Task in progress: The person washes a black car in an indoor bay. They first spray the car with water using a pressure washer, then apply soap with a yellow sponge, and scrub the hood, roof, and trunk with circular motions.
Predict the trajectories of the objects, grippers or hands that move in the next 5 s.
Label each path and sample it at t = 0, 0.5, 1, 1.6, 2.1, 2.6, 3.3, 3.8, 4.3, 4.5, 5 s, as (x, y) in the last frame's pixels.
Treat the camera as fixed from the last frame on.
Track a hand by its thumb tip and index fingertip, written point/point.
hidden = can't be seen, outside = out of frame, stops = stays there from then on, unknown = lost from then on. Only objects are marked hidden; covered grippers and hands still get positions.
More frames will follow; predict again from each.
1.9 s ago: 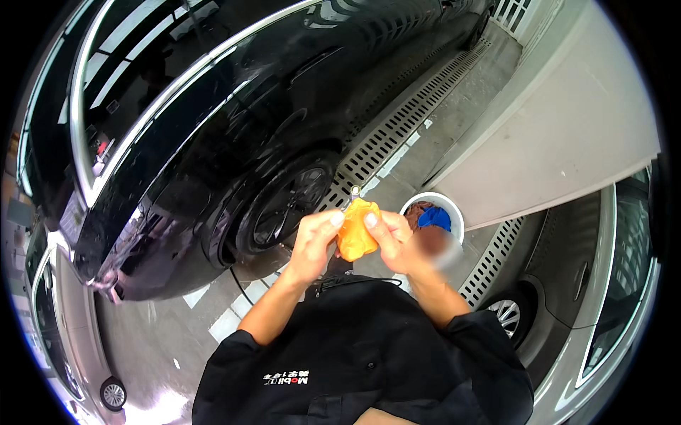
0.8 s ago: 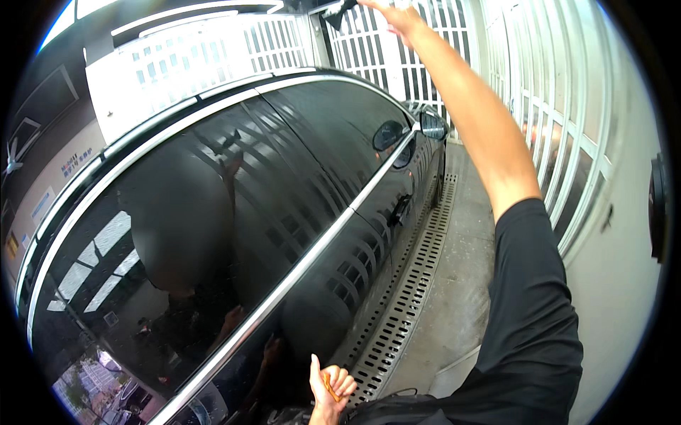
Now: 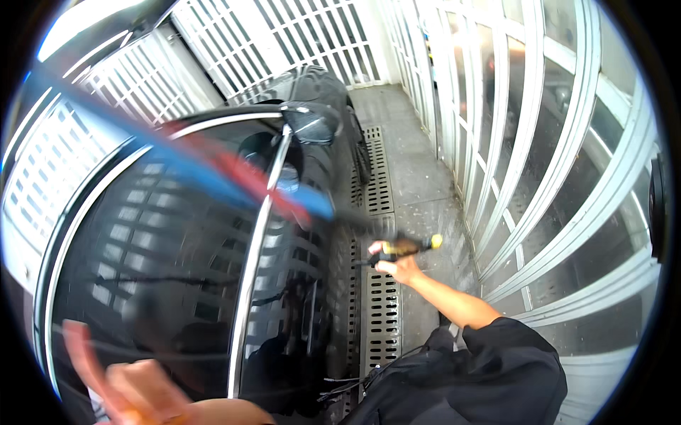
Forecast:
yellow-orange sponge pad: (132, 416) hidden hidden hidden hidden hidden hidden hidden hidden hidden (354, 103)
black spray gun: (396, 248) (439, 215) (374, 50) (316, 8) (296, 6) (338, 8) (395, 114) (397, 252) hidden hidden hidden
red and blue twin hose with black stopper ball: (213, 170) (375, 252) (396, 114) (349, 54) (321, 52) (363, 57) (427, 133) (298, 391) hidden hidden hidden
left hand: outside/(119, 339) (262, 114)/(241, 118) (382, 103)/(383, 105) (345, 41)/(342, 48) (313, 40)/(309, 45) (341, 44)/(340, 51) (442, 73)/(432, 95) (408, 183)/(393, 205) outside/(368, 9) (349, 95)/(347, 109) (356, 102)/(350, 105)
right hand: (374, 267)/(372, 254) (438, 205)/(431, 210) (376, 63)/(380, 67) (295, 22)/(299, 24) (267, 20)/(271, 22) (330, 22)/(336, 22) (389, 116)/(389, 119) (395, 231)/(399, 238) (415, 173)/(416, 183) (391, 145)/(386, 160) (358, 102)/(354, 104)

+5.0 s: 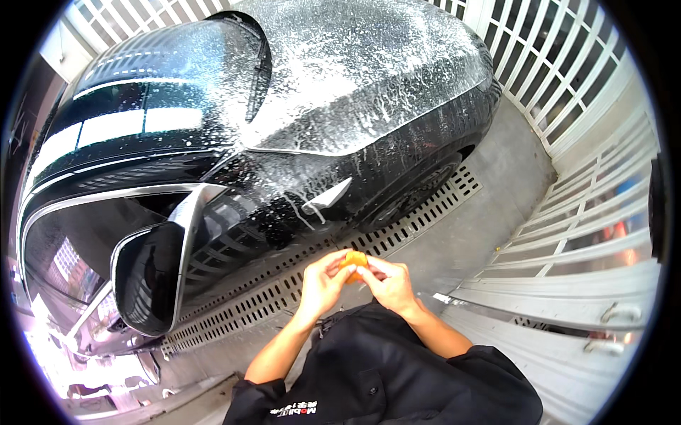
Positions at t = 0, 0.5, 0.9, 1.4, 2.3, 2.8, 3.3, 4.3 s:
yellow-orange sponge pad: (354, 260) (388, 212) (373, 190) (385, 116) (412, 96) hidden hidden (449, 64)
left hand: (353, 269)/(350, 252) (383, 209)/(382, 202) (372, 178)/(372, 177) (265, 110)/(257, 109) (267, 121)/(254, 108) (269, 120)/(256, 109) (244, 100)/(257, 105) (357, 169)/(362, 138)
right hand: (358, 271)/(357, 258) (391, 201)/(384, 196) (375, 182)/(367, 176) (377, 125)/(387, 106) (362, 112)/(387, 104) (342, 99)/(376, 88) (248, 171)/(275, 135) (421, 68)/(435, 65)

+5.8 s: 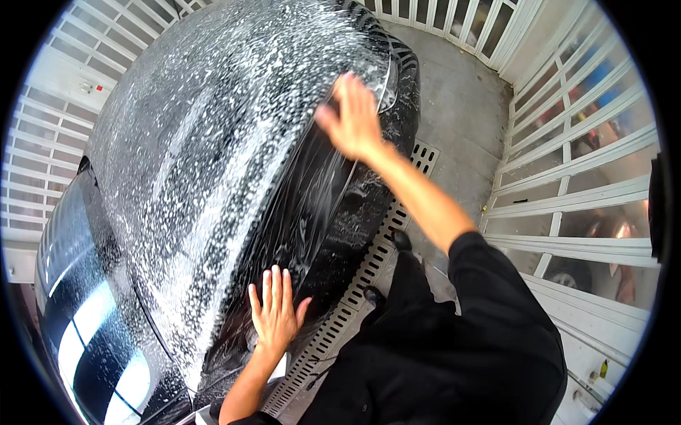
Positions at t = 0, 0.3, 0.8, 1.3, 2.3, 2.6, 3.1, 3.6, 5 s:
yellow-orange sponge pad: (339, 88) (334, 97) (340, 49) (345, 14) (370, 53) (342, 123) hidden hidden hidden
left hand: (308, 299)/(285, 270) (340, 240)/(322, 206) (376, 159)/(359, 125) (379, 150)/(363, 117) (342, 231)/(323, 198) (343, 233)/(323, 197) (252, 330)/(217, 336) (230, 348)/(202, 369) (269, 410)/(259, 411)
right hand: (307, 132)/(327, 109) (333, 125)/(335, 91) (347, 31)/(346, 20) (339, 31)/(342, 22) (354, 81)/(363, 63) (341, 146)/(341, 118) (272, 225)/(272, 183) (304, 194)/(307, 162) (233, 367)/(211, 360)

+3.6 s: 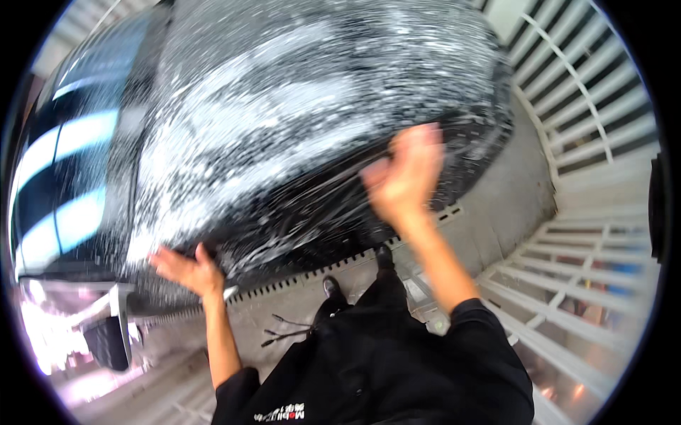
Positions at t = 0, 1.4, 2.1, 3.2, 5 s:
yellow-orange sponge pad: hidden hidden (302, 285) (242, 317) (309, 313)
left hand: (199, 240)/(158, 242) (183, 314)/(173, 309) (320, 353)/(322, 352) (214, 347)/(221, 340) (265, 349)/(254, 338)
right hand: (379, 165)/(402, 144) (188, 259)/(176, 241) (309, 284)/(307, 279) (217, 341)/(218, 334) (284, 340)/(273, 334)

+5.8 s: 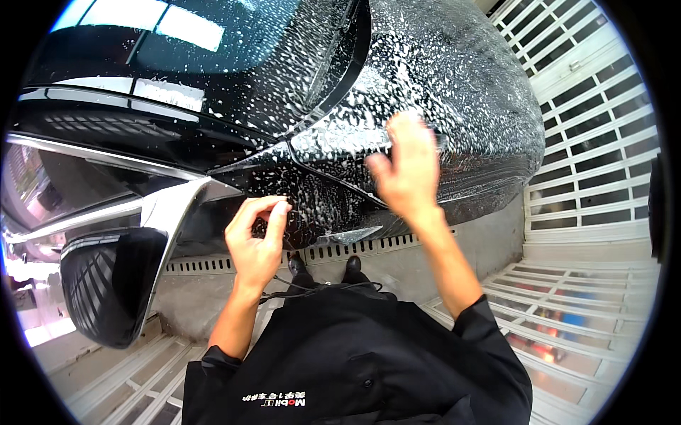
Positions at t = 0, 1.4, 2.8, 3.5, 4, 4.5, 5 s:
left hand: (287, 204)/(286, 196) (329, 148)/(312, 119) (369, 152)/(355, 100) (377, 128)/(359, 82) (387, 127)/(368, 80) (386, 132)/(371, 83) (409, 117)/(400, 72)
right hand: (366, 160)/(394, 119) (364, 99)/(353, 61) (452, 99)/(462, 90) (377, 55)/(390, 37) (373, 43)/(382, 27) (416, 65)/(426, 50) (454, 78)/(461, 61)

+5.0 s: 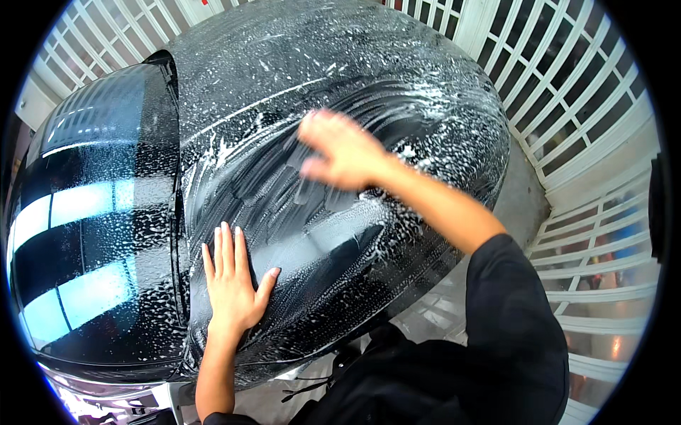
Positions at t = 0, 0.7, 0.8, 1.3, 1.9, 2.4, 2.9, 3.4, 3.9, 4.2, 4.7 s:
left hand: (271, 269)/(235, 229) (273, 267)/(236, 226) (268, 268)/(234, 227) (262, 269)/(236, 232) (246, 336)/(216, 320) (232, 345)/(202, 327) (351, 230)/(329, 190) (364, 181)/(343, 147) (374, 185)/(349, 151) (376, 181)/(352, 146) (369, 167)/(341, 137)
right hand: (315, 159)/(317, 123) (362, 143)/(375, 126) (311, 238)/(307, 190) (347, 254)/(350, 209) (358, 257)/(379, 232) (331, 256)/(345, 223) (458, 142)/(463, 130) (416, 132)/(415, 107) (369, 117)/(366, 83) (443, 72)/(450, 68) (436, 75)/(438, 66)

